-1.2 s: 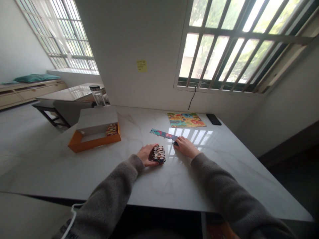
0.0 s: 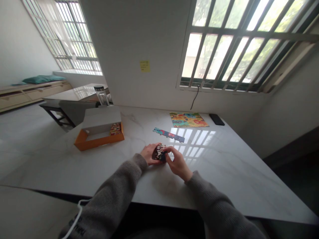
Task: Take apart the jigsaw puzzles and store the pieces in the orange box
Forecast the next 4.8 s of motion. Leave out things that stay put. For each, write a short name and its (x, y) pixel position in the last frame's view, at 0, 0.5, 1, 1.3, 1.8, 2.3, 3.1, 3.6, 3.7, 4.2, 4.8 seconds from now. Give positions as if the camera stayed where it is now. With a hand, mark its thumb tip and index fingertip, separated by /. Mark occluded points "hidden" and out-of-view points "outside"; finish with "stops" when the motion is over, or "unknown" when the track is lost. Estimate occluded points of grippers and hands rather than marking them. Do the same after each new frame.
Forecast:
thick stack of puzzle pieces: (159, 153) (160, 153) (164, 154) (166, 156) (168, 156) (168, 157) (168, 156) (168, 157) (168, 157) (170, 153) (172, 152)
teal puzzle piece: hidden hidden hidden hidden hidden hidden hidden (151, 146) (151, 148) (153, 146) (168, 158)
left hand: (161, 162)/(161, 144) (159, 166)/(161, 144) (162, 164)/(164, 145) (158, 140)/(159, 134) (158, 136)/(160, 132) (156, 143)/(160, 140) (157, 145)/(160, 144) (150, 143)/(154, 143) (149, 146)/(153, 145) (154, 143)/(150, 143) (165, 158)/(162, 157)
right hand: (167, 155)/(163, 151) (167, 159)/(165, 157) (166, 163)/(164, 143) (168, 164)/(164, 145) (169, 165)/(166, 145) (169, 165)/(166, 145) (169, 165)/(166, 145) (169, 165)/(166, 145) (169, 165)/(165, 145) (169, 160)/(169, 143) (170, 160)/(171, 142)

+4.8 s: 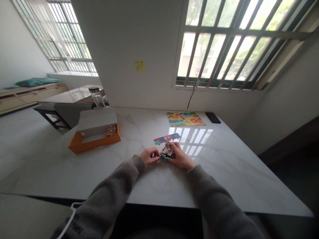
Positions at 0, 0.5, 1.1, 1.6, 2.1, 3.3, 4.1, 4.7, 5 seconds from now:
thick stack of puzzle pieces: (168, 152) (167, 153) (158, 153) (149, 149) (150, 148) (151, 148) stops
blue jigsaw puzzle strip: (167, 138) (167, 138) (167, 138) (170, 137) (171, 137) (173, 139) (174, 139) stops
left hand: (161, 158)/(159, 157) (162, 159)/(159, 156) (157, 162)/(159, 145) (150, 157)/(151, 139) (151, 156)/(151, 139) (153, 157)/(152, 139) (154, 158)/(153, 138) stops
right hand: (167, 160)/(167, 142) (166, 163)/(164, 143) (161, 165)/(161, 141) (158, 144)/(155, 138) (161, 136)/(162, 138) (160, 149)/(162, 149) (167, 140)/(166, 138) (158, 151)/(160, 152) (158, 156)/(160, 157)

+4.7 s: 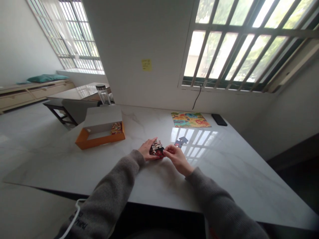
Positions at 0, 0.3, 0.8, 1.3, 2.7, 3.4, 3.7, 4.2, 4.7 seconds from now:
thick stack of puzzle pieces: (157, 149) (157, 149) (158, 151) (160, 150) (162, 151) (160, 150) (161, 150) (148, 152) (134, 155)
left hand: (159, 158)/(158, 138) (158, 160)/(157, 138) (158, 160)/(160, 140) (160, 160)/(161, 139) (162, 161)/(163, 140) (161, 163)/(162, 139) (162, 161)/(162, 139) (150, 162)/(151, 141) (135, 165)/(136, 143)
right hand: (163, 151)/(165, 152) (163, 156)/(165, 157) (179, 145)/(176, 140) (177, 148)/(180, 144) (182, 141)/(186, 138) (167, 156)/(166, 155) (167, 158)/(165, 154) (164, 142)/(161, 142) (126, 137)/(122, 135)

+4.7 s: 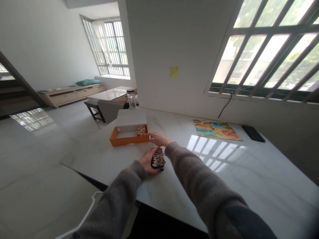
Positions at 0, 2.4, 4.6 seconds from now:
orange box: (130, 133) (165, 141) (166, 135)
thick stack of puzzle pieces: (158, 159) (165, 141) (165, 141)
left hand: (158, 169)/(160, 148) (163, 149)/(167, 132) unknown
right hand: (150, 140)/(147, 137) (180, 151)/(180, 153) (177, 149)/(174, 150)

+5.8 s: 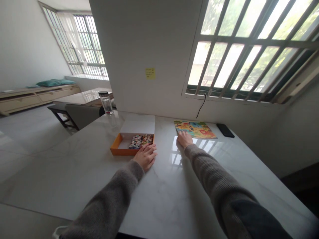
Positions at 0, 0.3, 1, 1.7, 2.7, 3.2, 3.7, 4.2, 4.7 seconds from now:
colorful animal jigsaw puzzle: (195, 129) (195, 129) (188, 140) (191, 155) (185, 155) stops
small stack of colorful puzzle pieces: hidden hidden hidden hidden hidden (166, 162) (168, 166) (163, 159) (162, 157)
left hand: (155, 158)/(158, 155) (152, 158)/(157, 155) (161, 165)/(167, 159) (168, 163)/(167, 154) (166, 167)/(167, 166) (167, 164)/(168, 163) (169, 167)/(168, 160) (162, 159)/(161, 159) (162, 157)/(161, 156)
right hand: (180, 136)/(180, 134) (180, 135)/(179, 136) (186, 164)/(183, 157) (205, 177)/(204, 171) (176, 173)/(172, 164) (172, 171)/(169, 167) (173, 168)/(171, 163) (176, 172)/(172, 168) (177, 168)/(171, 166)

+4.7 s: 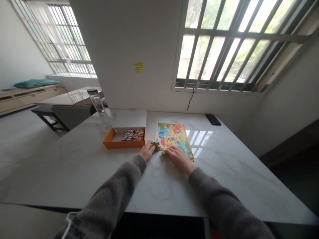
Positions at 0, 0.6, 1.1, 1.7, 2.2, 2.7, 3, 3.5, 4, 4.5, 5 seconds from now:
small stack of colorful puzzle pieces: (156, 146) (159, 149) (163, 154) (161, 152) (163, 154) (161, 153) (158, 155) (150, 154) (146, 152) (150, 153) (152, 154)
green and brown puzzle piece: hidden hidden hidden hidden (185, 157) (176, 167) (163, 156) hidden hidden hidden hidden
yellow-green puzzle piece: hidden hidden hidden hidden hidden hidden hidden hidden hidden (160, 140) (155, 151)
left hand: (155, 147)/(154, 146) (161, 150)/(159, 149) (161, 157)/(162, 154) (158, 157)/(161, 153) (160, 158)/(161, 154) (159, 156)/(159, 153) (156, 161)/(159, 155) (149, 157)/(150, 154) (145, 155)/(146, 152) (147, 156)/(148, 153) (152, 159)/(153, 153)
right hand: (169, 154)/(163, 154) (169, 153)/(165, 141) (175, 161)/(172, 153) (168, 156)/(165, 154) (187, 157)/(185, 153) (179, 168)/(176, 162) (167, 158)/(165, 158) (159, 151)/(158, 148) (154, 148)/(155, 147) (160, 142)/(158, 142) (160, 154)/(153, 152)

